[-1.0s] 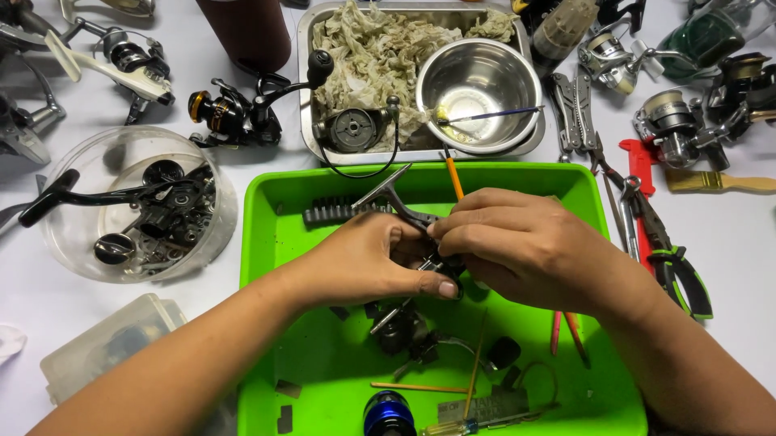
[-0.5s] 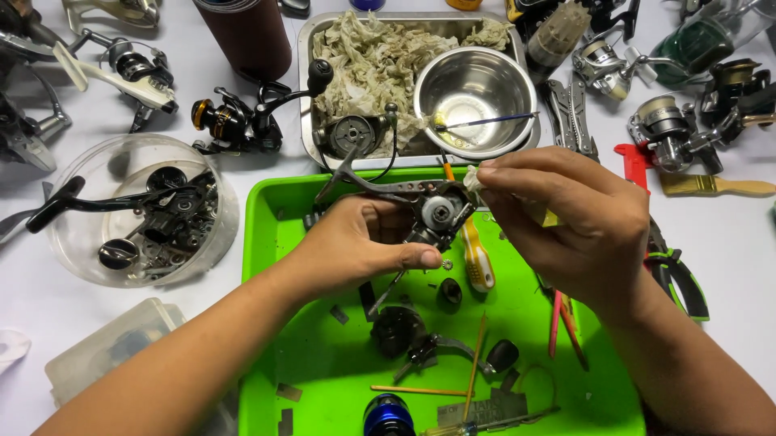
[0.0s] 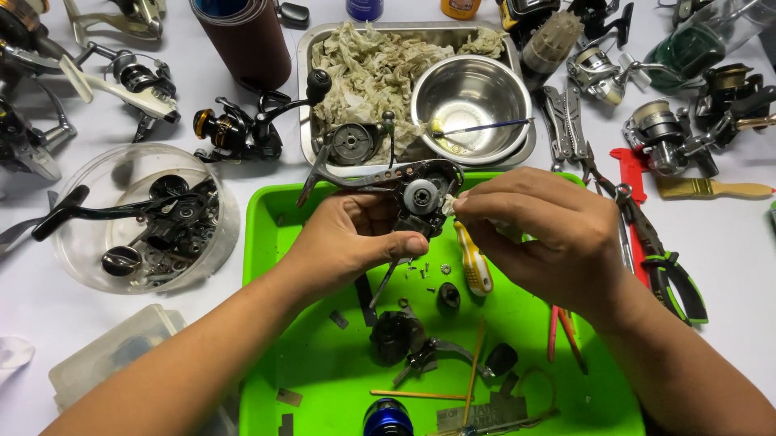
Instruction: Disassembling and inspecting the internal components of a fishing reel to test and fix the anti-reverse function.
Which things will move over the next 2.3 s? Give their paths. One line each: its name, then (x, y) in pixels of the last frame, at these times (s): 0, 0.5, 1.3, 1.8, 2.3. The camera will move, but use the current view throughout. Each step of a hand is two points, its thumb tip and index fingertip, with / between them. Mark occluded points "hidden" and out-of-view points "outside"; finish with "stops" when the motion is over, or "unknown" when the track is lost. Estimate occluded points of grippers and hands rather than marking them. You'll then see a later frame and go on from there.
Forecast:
crumpled soiled tissue wad: (451, 205) (481, 226) (498, 214) (514, 95) hidden
left hand: (426, 247)/(427, 218) (431, 243)/(431, 209) (441, 244)/(439, 193) (426, 253)/(420, 236) (424, 257)/(427, 227)
right hand: (458, 215)/(459, 209) (448, 224)/(448, 211) (457, 205)/(463, 200) (509, 56)/(527, 31) (404, 73)/(375, 57)

